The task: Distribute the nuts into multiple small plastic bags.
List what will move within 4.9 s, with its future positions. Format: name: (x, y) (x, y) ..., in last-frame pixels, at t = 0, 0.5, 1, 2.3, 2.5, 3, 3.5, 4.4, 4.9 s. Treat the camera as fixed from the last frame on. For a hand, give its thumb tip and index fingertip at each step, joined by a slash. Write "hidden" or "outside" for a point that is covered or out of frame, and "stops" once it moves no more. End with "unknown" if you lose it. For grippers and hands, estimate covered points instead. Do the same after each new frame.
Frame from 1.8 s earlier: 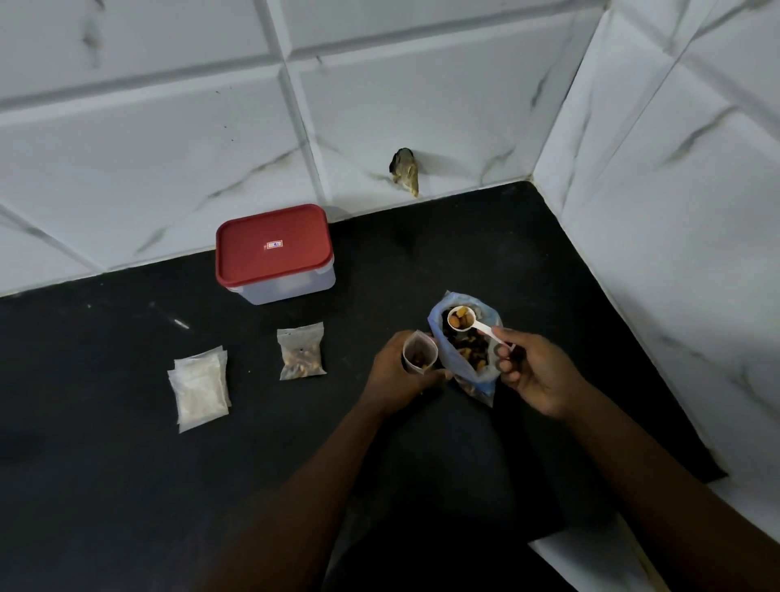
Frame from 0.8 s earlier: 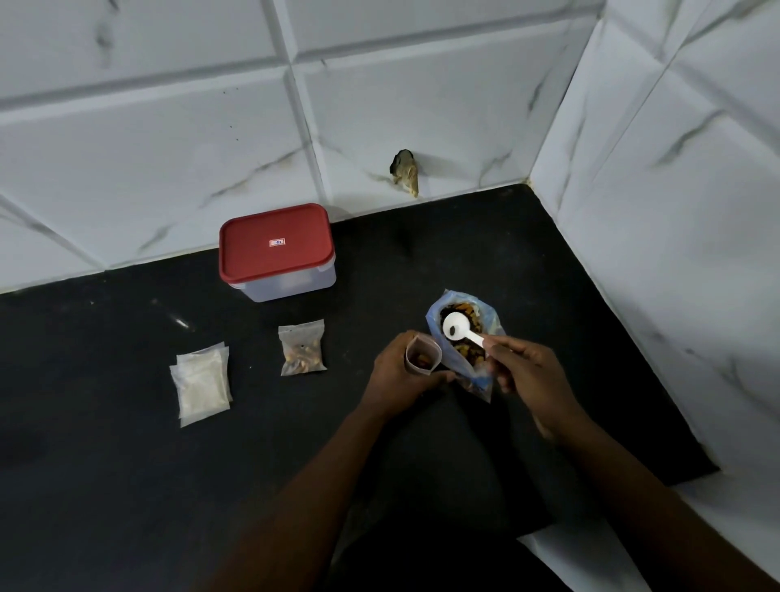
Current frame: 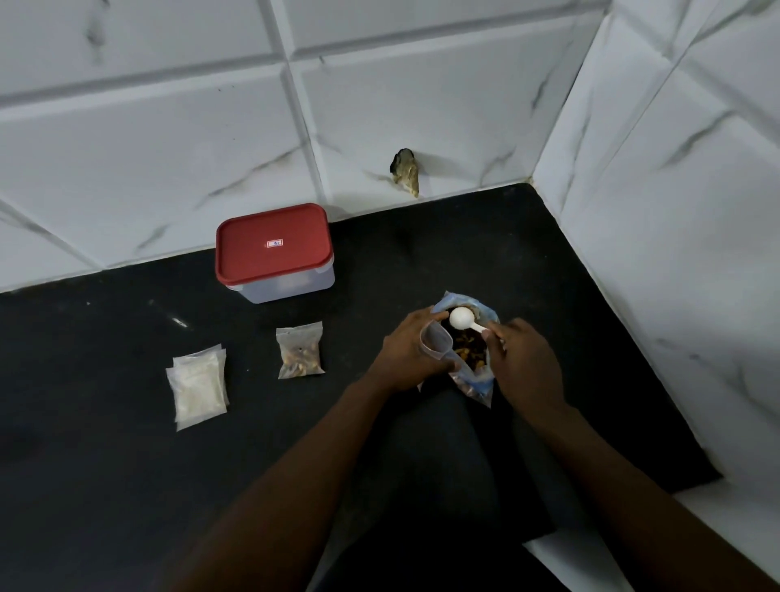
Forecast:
white plastic measuring spoon: (467, 321) (466, 315) (469, 317) (470, 319) (476, 314) (465, 334) (460, 332) (458, 336) (429, 368)
small clear zip bag: (435, 345) (438, 346) (435, 344) (428, 348) (424, 351) (419, 353) (420, 357) (418, 363) (420, 372)
left hand: (462, 364)/(447, 311) (459, 363)/(445, 309) (458, 360)/(445, 308) (449, 364)/(439, 311) (447, 367)/(438, 316) (442, 370)/(417, 327) (440, 379)/(430, 329) (431, 381)/(417, 341) (433, 390)/(423, 352)
right hand: (489, 333)/(488, 333) (487, 330)/(488, 329) (482, 326)/(491, 339) (481, 323)/(484, 340) (485, 318)/(488, 332) (469, 328)/(472, 343) (472, 325)/(465, 340) (483, 334)/(477, 357) (453, 367)/(447, 373)

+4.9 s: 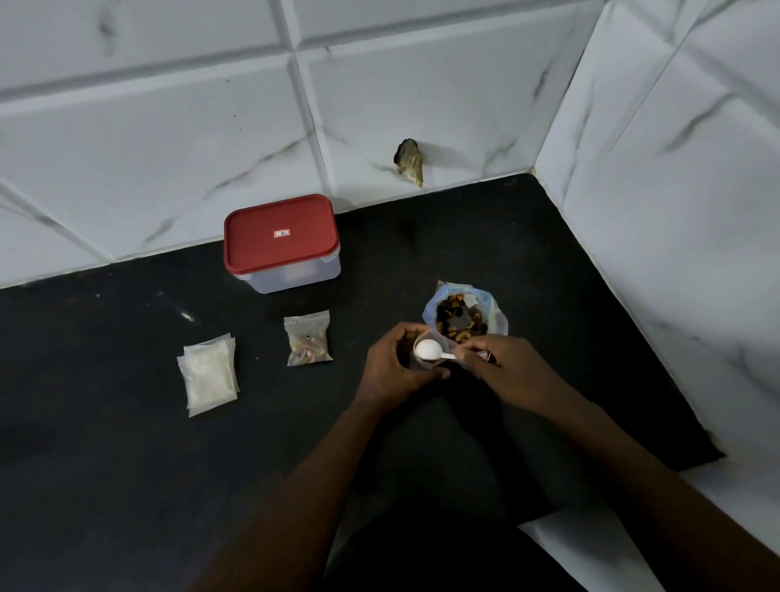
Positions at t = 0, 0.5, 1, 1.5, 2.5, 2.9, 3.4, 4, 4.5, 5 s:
white plastic measuring spoon: (435, 352) (446, 343) (477, 316) (458, 321) (469, 314) (446, 342) (438, 357) (475, 325) stops
small clear zip bag: (427, 356) (424, 354) (411, 353) (429, 352) (425, 351) (424, 356) (429, 364) (427, 365) (416, 376) (384, 398)
left hand: (440, 374)/(429, 337) (441, 372)/(428, 331) (435, 373)/(423, 332) (438, 374)/(431, 334) (440, 370)/(428, 334) (443, 375)/(431, 339) (443, 385)/(431, 344) (436, 387)/(426, 343) (417, 379)/(412, 356) (383, 386)/(385, 375)
right hand: (459, 350)/(453, 356) (475, 343)/(469, 367) (485, 317)/(480, 313) (466, 316)/(463, 318) (495, 316)/(481, 318) (476, 334)/(460, 341) (459, 370)/(447, 356) (494, 345)/(486, 331) (447, 379)/(449, 342) (413, 382)/(411, 372)

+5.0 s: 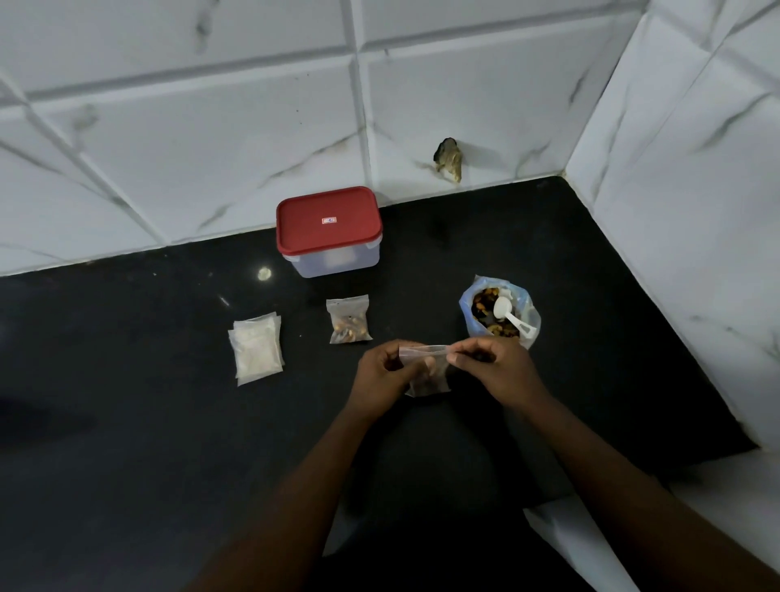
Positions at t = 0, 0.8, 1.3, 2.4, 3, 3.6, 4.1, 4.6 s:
small clear zip bag: (427, 370) (364, 376) (346, 378) (346, 336) stops
small clear zip bag: (256, 349) (256, 349) (256, 349) (256, 349) (256, 349) (256, 349) (255, 345) (268, 321)
left hand: (423, 362)/(424, 352) (362, 364)/(369, 364) (334, 362)/(349, 367) (326, 321)/(333, 323) (318, 324)/(320, 318) (273, 343)/(267, 335) (255, 355)/(229, 338) (284, 332)/(238, 305)
right hand: (452, 358)/(450, 349) (379, 361)/(379, 352) (357, 358)/(354, 359) (359, 321)/(362, 318) (364, 313)/(362, 303) (301, 343)/(300, 335) (260, 356)/(267, 330) (299, 324)/(287, 310)

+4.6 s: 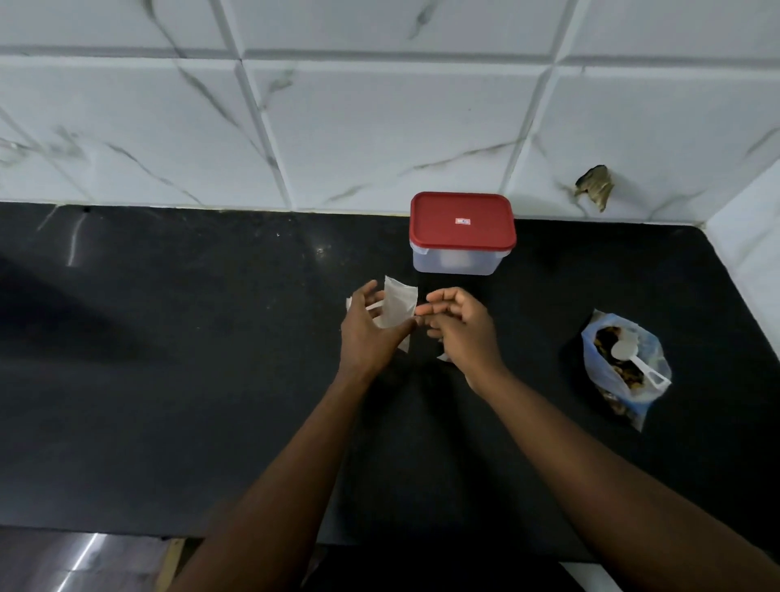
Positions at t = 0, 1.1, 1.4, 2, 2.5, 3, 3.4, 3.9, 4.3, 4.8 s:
white plastic measuring spoon: (630, 354) (630, 354) (630, 354) (630, 354) (630, 354) (630, 354) (634, 360) (640, 343) (625, 336) (616, 338)
small clear zip bag: (396, 305) (600, 354) (605, 353) (604, 353) (593, 351) (584, 357) (590, 356) (602, 350) (607, 346) (599, 339)
left hand: (417, 320)/(373, 283) (623, 384)/(607, 318) (634, 384)/(617, 319) (622, 382)/(611, 330) (614, 371)/(595, 333) (597, 378)/(588, 339) (599, 378)/(590, 334) (609, 373)/(602, 332) (607, 367)/(614, 324) (599, 360)/(612, 321)
right hand: (437, 316)/(429, 300) (613, 352)/(626, 344) (624, 350)/(608, 350) (614, 351)/(611, 350) (633, 341)/(627, 340) (654, 392)/(669, 377) (651, 382)/(653, 376) (649, 359)/(652, 356) (634, 365)/(640, 362) (628, 357)/(631, 350)

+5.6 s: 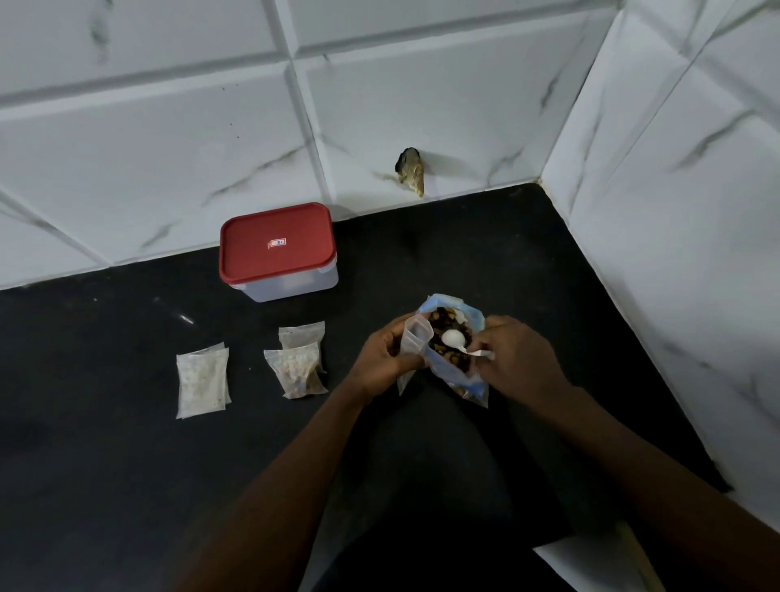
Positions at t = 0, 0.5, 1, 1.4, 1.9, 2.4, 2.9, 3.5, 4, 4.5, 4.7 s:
white plastic measuring spoon: (458, 343) (446, 327) (463, 329) (456, 342) (453, 346) (462, 352) (453, 350) (456, 339) (441, 348) (407, 387) (408, 378)
small clear zip bag: (413, 342) (416, 345) (416, 352) (402, 368) (408, 379) (415, 377) (419, 378) (411, 380) (405, 376) (401, 392) (402, 388)
left hand: (424, 361)/(428, 321) (425, 364)/(430, 322) (424, 373)/(426, 325) (415, 389)/(412, 342) (422, 397)/(424, 352) (424, 396)/(425, 354) (430, 398)/(431, 358) (420, 398)/(421, 351) (422, 394)/(413, 351) (420, 403)/(417, 375) (419, 405)/(416, 374)
right hand: (468, 357)/(469, 344) (460, 340)/(458, 332) (481, 336)/(478, 326) (468, 349)/(464, 338) (468, 353)/(464, 343) (472, 364)/(467, 354) (470, 360)/(464, 353) (482, 357)/(474, 352) (476, 362)/(464, 357) (443, 401)/(429, 387) (443, 400)/(434, 381)

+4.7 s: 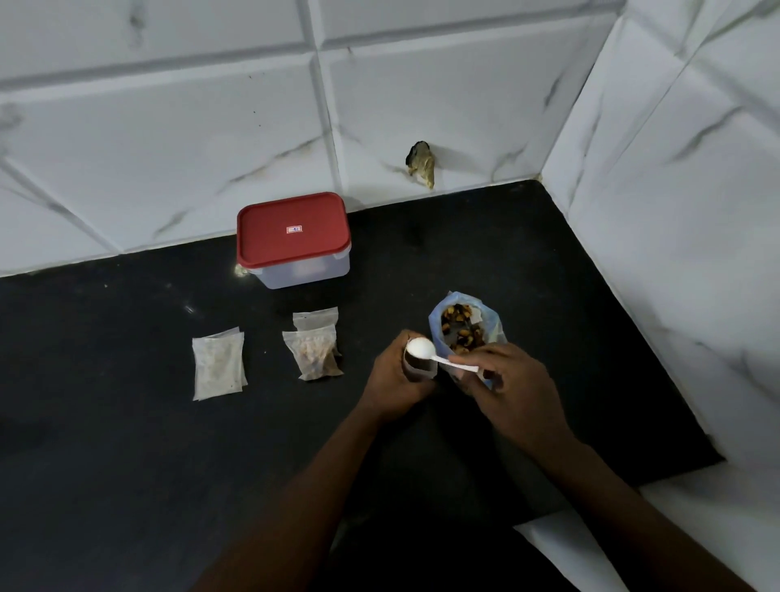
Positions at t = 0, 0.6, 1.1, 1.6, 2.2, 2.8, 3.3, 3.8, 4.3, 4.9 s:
white plastic measuring spoon: (428, 353) (478, 330) (474, 340) (472, 346) (462, 341) (469, 349) (470, 336) (470, 334) (475, 314) (467, 328)
small clear zip bag: (418, 366) (418, 371) (426, 371) (431, 378) (428, 378) (429, 378) (427, 377) (421, 376) (414, 359) (422, 359)
left hand: (435, 382)/(431, 353) (430, 391)/(429, 354) (446, 389)/(439, 349) (444, 396)/(446, 346) (439, 395)/(442, 350) (440, 393)/(442, 350) (438, 392)/(442, 349) (434, 392)/(437, 347) (431, 374)/(424, 334) (437, 378)/(429, 334)
right hand: (461, 374)/(452, 356) (502, 344)/(500, 334) (484, 340)/(485, 334) (498, 342)/(487, 334) (476, 322)/(464, 320) (479, 330)/(465, 328) (495, 322)/(480, 319) (497, 325)/(483, 319) (487, 316)/(489, 319) (475, 329)/(477, 333)

